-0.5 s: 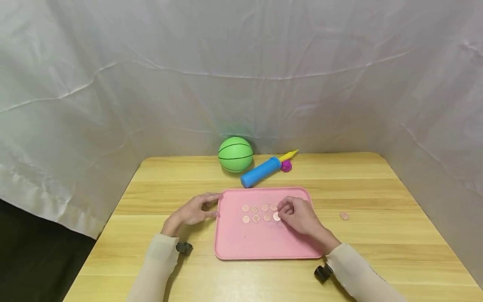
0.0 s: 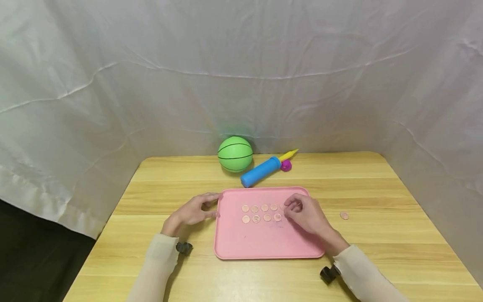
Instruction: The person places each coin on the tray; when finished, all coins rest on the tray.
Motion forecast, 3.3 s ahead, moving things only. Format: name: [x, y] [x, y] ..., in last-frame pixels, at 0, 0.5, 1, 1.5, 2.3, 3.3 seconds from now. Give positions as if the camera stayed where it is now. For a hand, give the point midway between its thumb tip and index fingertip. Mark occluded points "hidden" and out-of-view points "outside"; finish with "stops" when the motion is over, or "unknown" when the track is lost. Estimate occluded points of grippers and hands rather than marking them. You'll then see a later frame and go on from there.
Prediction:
small round coin: [344, 216] hidden hidden hidden hidden [307, 212]
right hand: [286, 209] [304, 204] [331, 207] [340, 213] [344, 211] [308, 207]

